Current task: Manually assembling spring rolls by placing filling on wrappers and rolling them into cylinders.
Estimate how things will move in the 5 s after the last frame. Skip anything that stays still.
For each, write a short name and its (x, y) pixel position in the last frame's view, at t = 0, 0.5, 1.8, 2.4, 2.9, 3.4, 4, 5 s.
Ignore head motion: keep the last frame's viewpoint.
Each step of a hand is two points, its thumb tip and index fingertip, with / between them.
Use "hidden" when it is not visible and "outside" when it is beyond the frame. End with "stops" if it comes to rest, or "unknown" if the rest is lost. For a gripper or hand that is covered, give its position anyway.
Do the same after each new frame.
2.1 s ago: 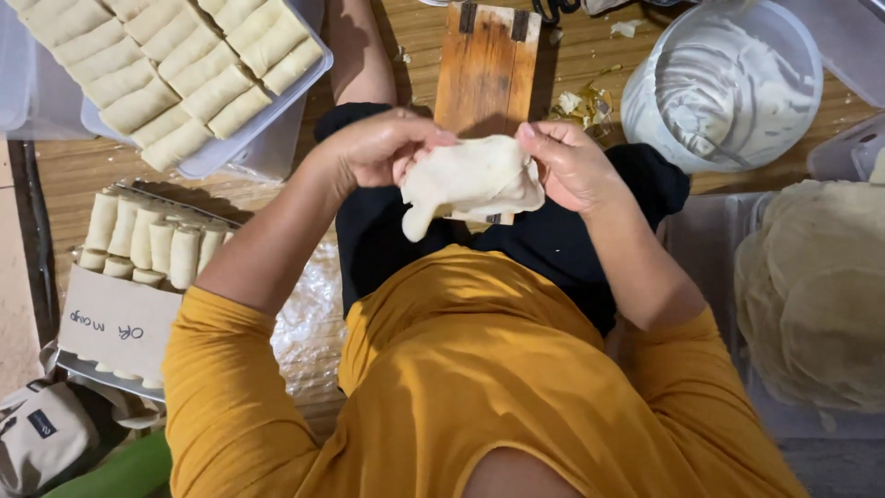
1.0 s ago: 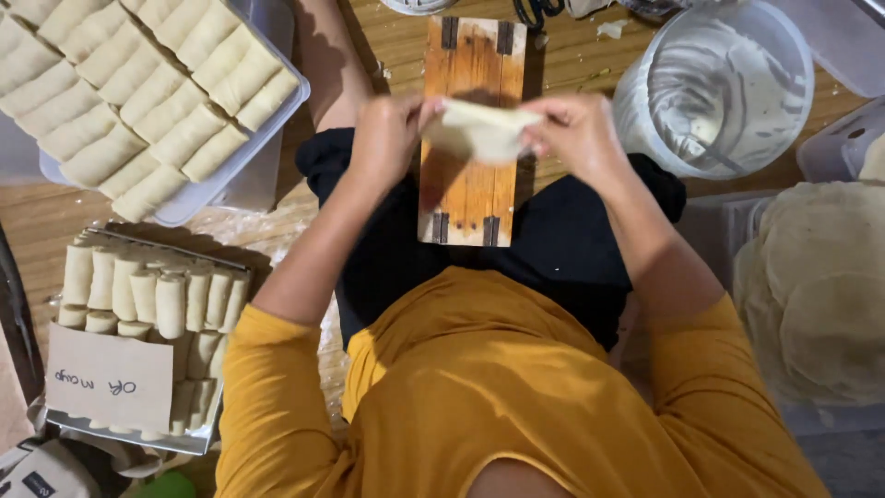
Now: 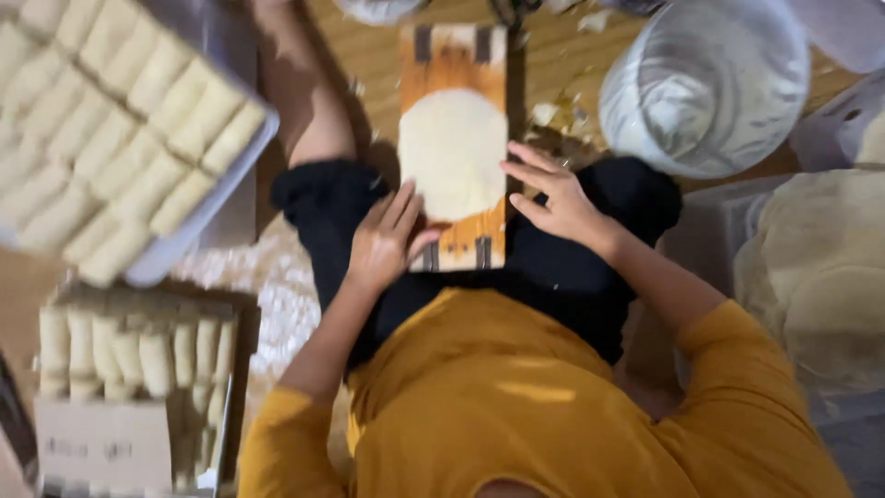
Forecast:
left hand: (441, 228)/(420, 195) (429, 185)/(420, 160) (422, 185)/(415, 167) (406, 199)/(400, 196) (422, 196)/(418, 195) (430, 207)/(432, 176) (433, 205)/(434, 191) (434, 214)/(436, 183)
right hand: (512, 198)/(500, 167) outside outside (437, 196)/(423, 189) (456, 190)/(449, 188) (479, 191)/(464, 180) (456, 194)/(454, 191) (453, 209)/(450, 186)

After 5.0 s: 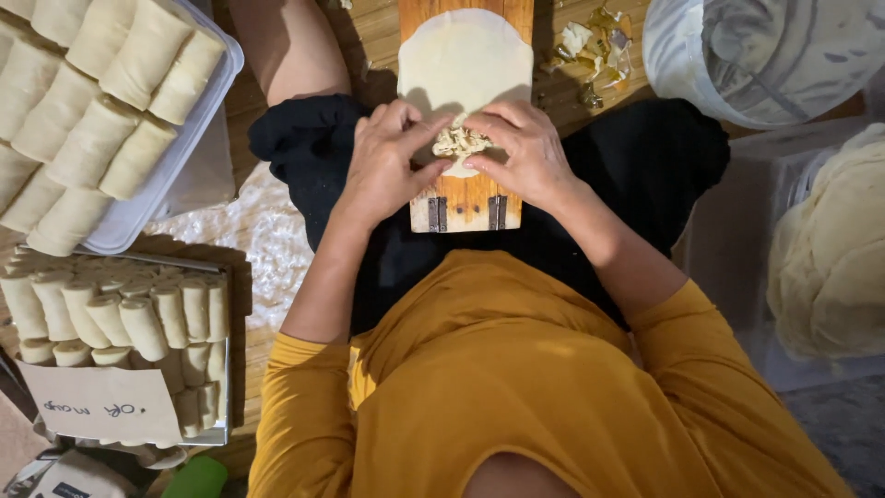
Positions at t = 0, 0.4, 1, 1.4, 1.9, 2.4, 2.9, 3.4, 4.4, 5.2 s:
clear plastic mayonnaise tub: (761, 53) (761, 53) (761, 53) (758, 16) (784, 31) (877, 44) (817, 200) (797, 226) (763, 231) (743, 221)
small spoon: hidden hidden hidden hidden hidden hidden hidden hidden (688, 232) (649, 228)
portion of shredded filling: (460, 142) (464, 133) (449, 115) stops
left hand: (447, 164)/(449, 127) (455, 149)/(458, 117) (461, 108)/(459, 112) (711, 68)/(680, 59) (740, 60)/(708, 66) (763, 64)/(739, 85) (786, 187)/(746, 176) (752, 252)/(736, 239) (662, 280)/(634, 277) (644, 271)/(615, 273)
right hand: (469, 156)/(466, 128) (602, 79)/(599, 68) (762, 69)/(769, 70) (790, 49)/(796, 49) (823, 31)/(831, 29) outside outside (705, 236)/(717, 231) (670, 270)/(676, 257) (646, 290)/(659, 265)

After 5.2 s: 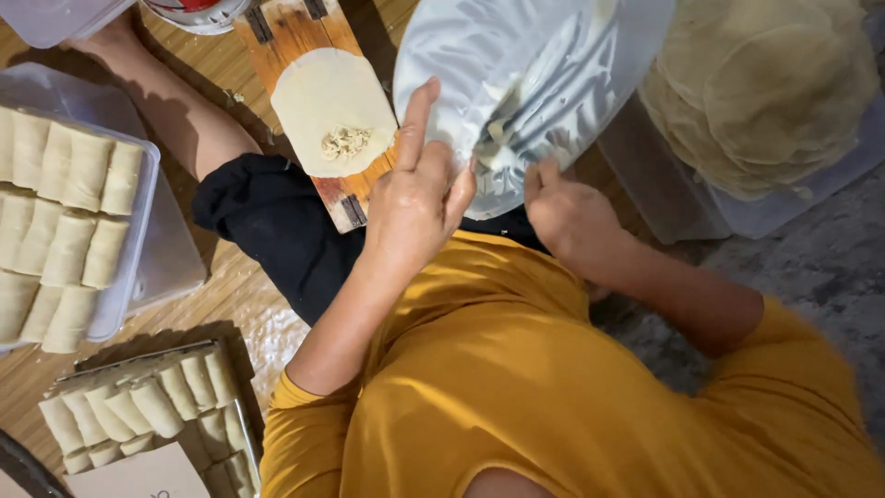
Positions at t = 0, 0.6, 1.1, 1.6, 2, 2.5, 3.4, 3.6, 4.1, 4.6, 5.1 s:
clear plastic mayonnaise tub: (526, 86) (521, 96) (520, 99) (529, 92) (426, 79) (42, 207) outside (11, 264) outside outside outside
small spoon: (509, 145) (540, 98) (545, 106) (493, 177) (426, 158) (310, 73) (244, 115) (204, 134) (89, 187) (122, 171) (152, 156)
left hand: (465, 167)/(437, 178) (456, 182)/(427, 202) (469, 187)/(442, 199) (484, 197)/(462, 212) (343, 160)/(355, 182) outside outside (45, 316)/(50, 352) (41, 321)/(39, 363) (32, 339)/(26, 378) (74, 314)/(74, 352)
right hand: (542, 201)/(539, 173) (582, 123)/(584, 113) (575, 140)/(581, 123) (509, 188)/(510, 191) (498, 183)/(474, 166) (399, 119)/(376, 100) (309, 147)/(297, 137) (211, 171)/(193, 169) (123, 170)/(115, 177) (85, 219)/(86, 221) (205, 136)/(203, 145)

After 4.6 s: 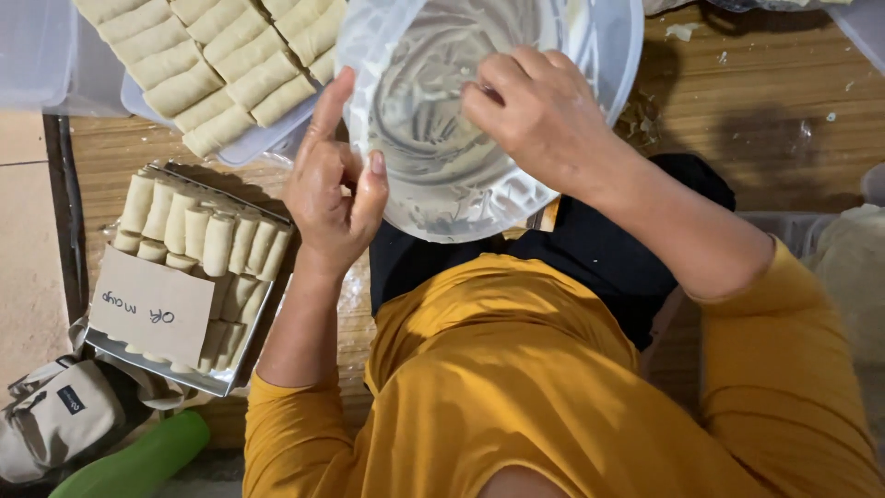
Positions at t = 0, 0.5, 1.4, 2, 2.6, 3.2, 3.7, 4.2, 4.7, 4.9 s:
round spring roll wrapper: (555, 123) (555, 123) (555, 123) (555, 123) (555, 123) (555, 123) (555, 123) (544, 137) stops
clear plastic mayonnaise tub: (484, 100) (471, 102) (363, 77) (283, 74) (494, 65) outside (830, 140) (799, 134) stops
small spoon: (508, 79) (523, 83) (551, 103) (555, 148) (652, 105) (878, 168) (778, 185) hidden hidden hidden
left hand: (382, 155)/(356, 181) (397, 154)/(381, 185) (259, 122)/(228, 88) (187, 145)/(199, 184) (355, 77)/(355, 122) (829, 102)/(815, 109) (711, 176)/(709, 160) (527, 203)/(531, 204) (541, 189)/(544, 188) (545, 194)/(543, 180)
right hand: (475, 96)/(484, 101) (576, 104)/(573, 110) (601, 136)/(594, 128) (592, 176)/(590, 170) (700, 162)/(683, 154) outside (830, 166)/(832, 166) (550, 196)/(555, 194) stops

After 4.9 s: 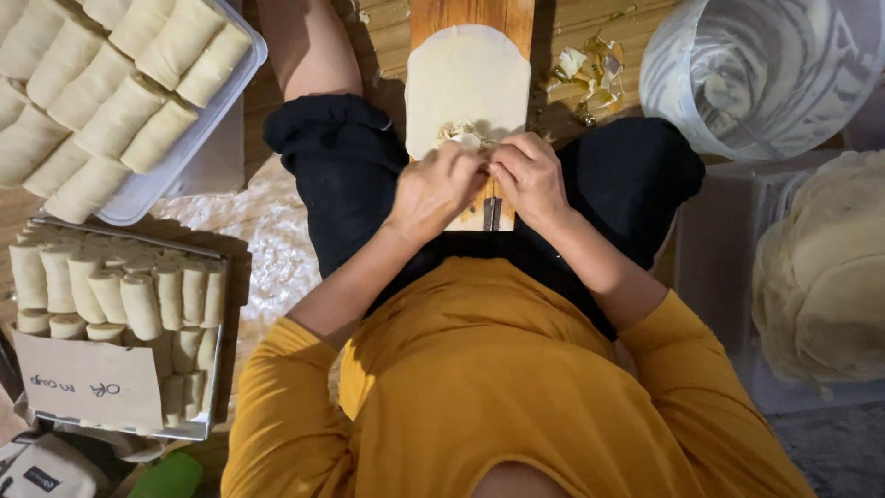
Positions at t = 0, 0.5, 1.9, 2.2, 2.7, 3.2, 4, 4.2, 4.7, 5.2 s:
round spring roll wrapper: (467, 91) (471, 91) (471, 89) (475, 87) (452, 77) (454, 91) (448, 85) (445, 81) (450, 94) (450, 92)
left hand: (478, 170)/(471, 156) (429, 135)/(420, 138) (501, 170)/(504, 128) (499, 155)/(502, 134) (478, 147)/(488, 96) (478, 159)/(477, 125) (411, 131)/(401, 145) (400, 131)/(395, 142) (442, 145)/(437, 127) (448, 156)/(444, 125)
right hand: (490, 163)/(494, 161) (496, 130)/(505, 142) (528, 130)/(547, 106) (509, 195)/(520, 173) (478, 207)/(515, 163) (505, 196)/(526, 156) (444, 145)/(444, 145) (411, 137)/(413, 146) (422, 90)/(426, 56) (440, 88)/(440, 45)

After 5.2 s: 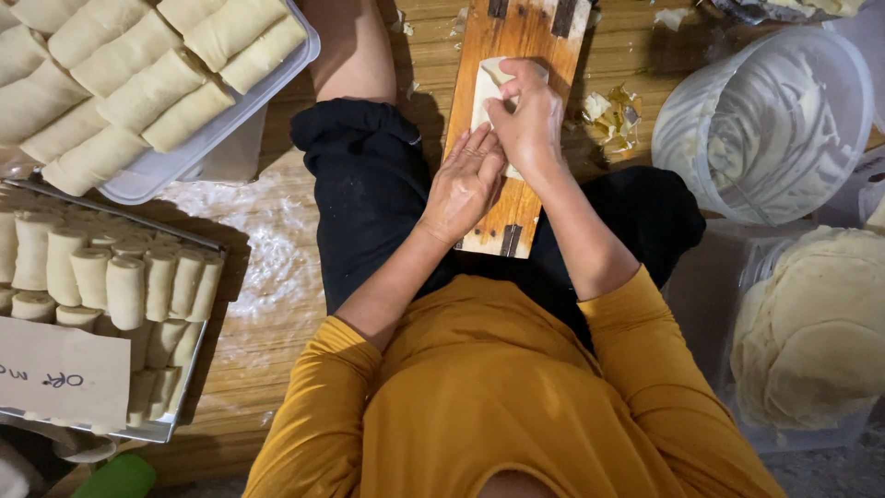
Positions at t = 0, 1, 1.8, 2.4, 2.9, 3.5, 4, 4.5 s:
round spring roll wrapper: (495, 111) (521, 117) (521, 123) (522, 127) (527, 121) (535, 87) (530, 93) (520, 103)
left hand: (499, 172)/(502, 141) (522, 177)/(511, 139) (497, 149)/(510, 139) (494, 156)/(515, 131) (499, 113)/(526, 106) (516, 59)/(521, 40) (519, 88)/(519, 75) (517, 135)/(507, 61)
right hand: (498, 105)/(507, 66) (524, 187)/(539, 158) (543, 152)/(532, 146) (529, 163)/(531, 144) (545, 123)/(539, 124) (557, 75)/(556, 69) (549, 99)/(547, 80) (510, 146)/(544, 74)

